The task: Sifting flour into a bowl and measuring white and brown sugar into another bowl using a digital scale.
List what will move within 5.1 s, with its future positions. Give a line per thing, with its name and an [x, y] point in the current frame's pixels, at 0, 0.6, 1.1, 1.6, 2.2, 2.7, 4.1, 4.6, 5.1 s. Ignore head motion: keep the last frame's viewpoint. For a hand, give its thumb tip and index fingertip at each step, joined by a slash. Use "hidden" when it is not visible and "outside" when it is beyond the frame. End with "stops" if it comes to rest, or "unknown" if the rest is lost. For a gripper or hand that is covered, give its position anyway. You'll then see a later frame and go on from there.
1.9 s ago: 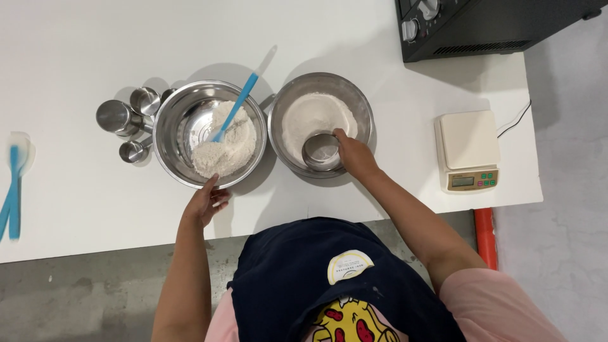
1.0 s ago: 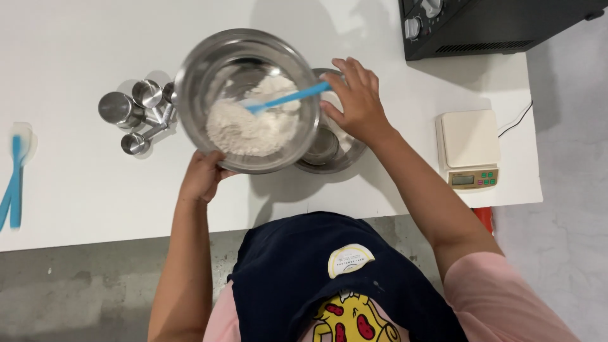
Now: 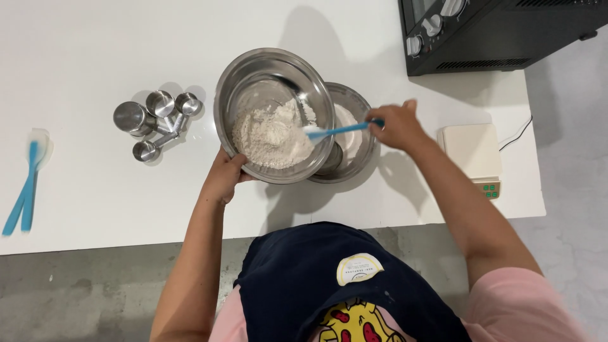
shiny steel mixing bowl: [275, 116] [259, 113] [228, 105] [239, 108] [262, 117] [263, 114] [235, 112] [263, 116] [254, 114]
blue silicone spatula: [340, 130] [343, 135] [361, 148] [363, 128] [332, 138] [315, 143] [347, 127] [316, 149] [321, 146]
left hand: [247, 154]/[242, 137] [235, 158]/[237, 143] [210, 155]/[211, 141] [217, 157]/[219, 144] [233, 154]/[235, 141] [235, 157]/[237, 144] [212, 159]/[217, 148] [237, 155]/[238, 143] [230, 158]/[232, 146]
right hand: [369, 129]/[368, 127] [366, 141]/[367, 136] [388, 153]/[388, 150] [402, 146]/[401, 140] [360, 135]/[357, 136] [338, 149]/[335, 144] [379, 141]/[383, 139] [349, 156]/[343, 148] [350, 161]/[346, 151]

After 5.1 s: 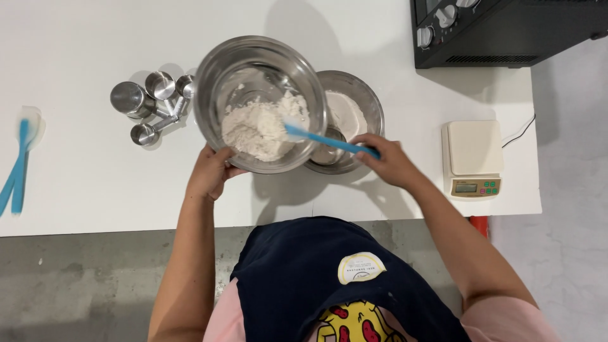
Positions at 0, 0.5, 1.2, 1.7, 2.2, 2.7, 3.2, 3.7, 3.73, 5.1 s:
shiny steel mixing bowl: [260, 105] [215, 98] [256, 123] [231, 125] [223, 123] [219, 125] [220, 127] [221, 121] [221, 124] [220, 118]
blue silicone spatula: [327, 141] [356, 141] [289, 128] [266, 114] [255, 105] [243, 102] [243, 101] [243, 95] [243, 97] [243, 92]
small round steel sieve: [328, 147] [328, 147] [328, 147] [329, 144] [337, 119] [335, 121] [338, 118] [336, 116] [336, 118] [343, 115]
left hand: [234, 149]/[237, 137] [198, 149]/[199, 139] [224, 164]/[232, 160] [216, 169]/[224, 166] [217, 169]/[220, 163] [223, 168]/[227, 165] [232, 180]/[231, 171] [237, 178]/[232, 168] [236, 178]/[231, 168] [236, 180]/[234, 173]
right hand: [357, 156]/[353, 146] [397, 161]/[388, 150] [322, 113]/[314, 96] [344, 145]/[345, 124] [359, 125]/[359, 104] [355, 128]/[356, 106] [357, 130]/[358, 106] [352, 129]/[352, 106] [353, 128]/[353, 104] [359, 122]/[360, 98]

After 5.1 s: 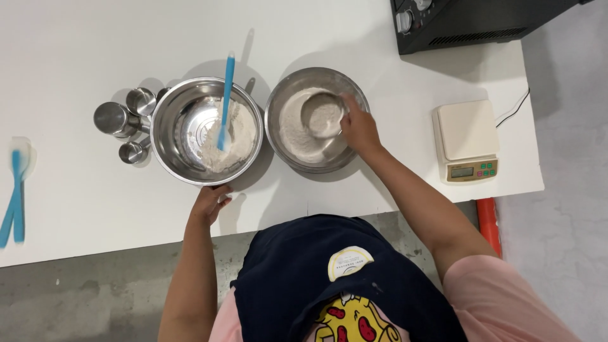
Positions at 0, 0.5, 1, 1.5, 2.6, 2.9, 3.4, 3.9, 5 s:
small round steel sieve: [324, 115] [321, 126] [322, 126] [326, 116] [328, 131] [325, 117] [327, 113] [327, 119] [326, 137]
left hand: [231, 190]/[227, 183] [231, 190]/[229, 184] [230, 191]/[228, 183] [231, 192]/[229, 184] [232, 192]/[229, 183] [233, 189]/[228, 182] [233, 191]/[229, 184] [233, 192]/[230, 186] [226, 176]/[226, 177]
right hand: [344, 118]/[342, 94] [343, 122]/[342, 98] [344, 121]/[341, 102] [347, 120]/[344, 99] [349, 119]/[343, 102] [344, 122]/[339, 104] [346, 120]/[343, 101] [346, 120]/[345, 103] [343, 129]/[340, 115]

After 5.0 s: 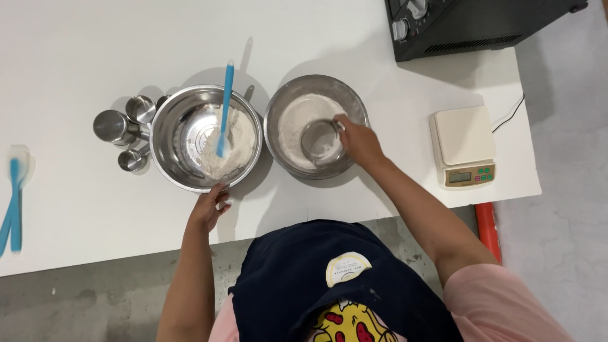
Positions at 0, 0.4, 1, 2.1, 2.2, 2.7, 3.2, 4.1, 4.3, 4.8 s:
shiny steel mixing bowl: [206, 139] [201, 135] [259, 109] [291, 100] [288, 94] [284, 91] [284, 92] [215, 85] [208, 96] [194, 95]
blue silicone spatula: [226, 109] [225, 109] [299, 108] [306, 92] [322, 63] [340, 60] [344, 85] [326, 102] [306, 112] [315, 85]
small round steel sieve: [322, 142] [312, 152] [299, 165] [299, 165] [299, 165] [299, 165] [299, 165] [299, 165] [287, 163] [289, 131]
left hand: [224, 182]/[225, 183] [201, 179]/[210, 175] [230, 161]/[233, 148] [250, 143]/[244, 115] [245, 137]/[239, 105] [241, 128]/[232, 93] [238, 125]/[225, 93] [187, 125]/[179, 105] [183, 139]/[175, 116] [169, 144]/[171, 133]
right hand: [340, 133]/[336, 120] [329, 145]/[332, 137] [329, 119]/[332, 92] [353, 83]/[345, 77] [369, 62]/[362, 57] [385, 56]/[383, 56] [382, 93]/[381, 89] [324, 137]/[330, 136] [315, 142]/[322, 140] [319, 117]/[325, 118]

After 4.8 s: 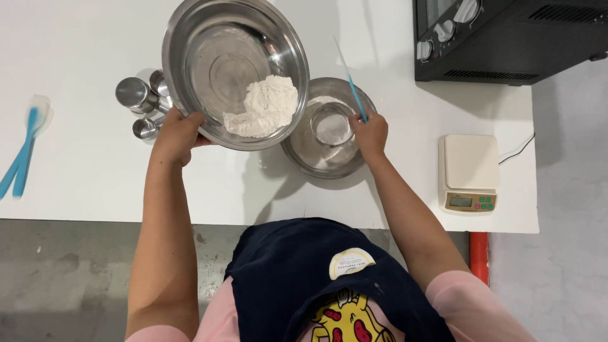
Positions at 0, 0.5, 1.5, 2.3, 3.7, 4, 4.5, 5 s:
shiny steel mixing bowl: [236, 72] [240, 71] [324, 84] [343, 89] [343, 85] [342, 86] [346, 88] [349, 83]
blue silicone spatula: [352, 85] [342, 93] [370, 99] [377, 121] [360, 136] [363, 128] [360, 136] [362, 140]
small round steel sieve: [333, 124] [328, 121] [328, 142] stops
left hand: [202, 116]/[204, 106] [206, 117]/[209, 102] [273, 110]/[268, 70] [286, 115]/[285, 67] [290, 108]/[286, 63] [288, 110]/[284, 65] [289, 114]/[287, 68] [293, 109]/[290, 65]
right hand: [350, 118]/[355, 120] [344, 126]/[351, 130] [405, 111]/[404, 108] [414, 136]/[410, 130] [379, 167]/[379, 152] [387, 163]/[385, 149] [388, 162]/[385, 148] [382, 174]/[383, 160]

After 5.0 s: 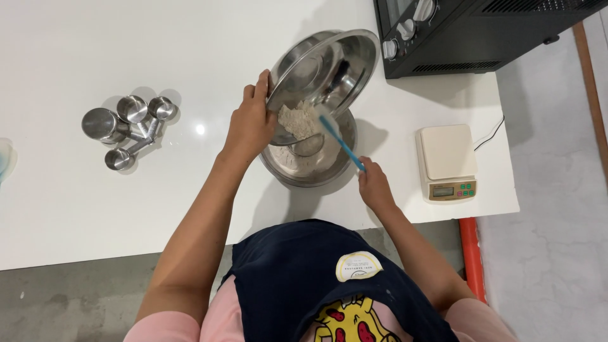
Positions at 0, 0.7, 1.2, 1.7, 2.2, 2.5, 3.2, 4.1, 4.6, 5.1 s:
shiny steel mixing bowl: [321, 85] [328, 89] [324, 89] [325, 89] [329, 89] [327, 89] [334, 104] [321, 101] [309, 103] [324, 98]
blue silicone spatula: [340, 141] [344, 138] [340, 132] [341, 134] [326, 129] [336, 145] [339, 146] [347, 150] [350, 117] [330, 135]
left hand: [270, 113]/[264, 71] [270, 118]/[272, 74] [270, 116]/[268, 73] [268, 117]/[268, 74] [272, 118]/[272, 73] [269, 120]/[273, 76] [281, 134]/[286, 95] [260, 139]/[265, 93] [254, 139]/[250, 97] [266, 137]/[266, 92]
right hand: [362, 171]/[362, 158] [374, 161]/[371, 148] [372, 151]/[359, 139] [372, 157]/[361, 143] [360, 156]/[347, 139] [373, 163]/[359, 151] [371, 166]/[363, 157] [381, 171]/[373, 156] [380, 163]/[369, 144] [362, 165]/[350, 149]

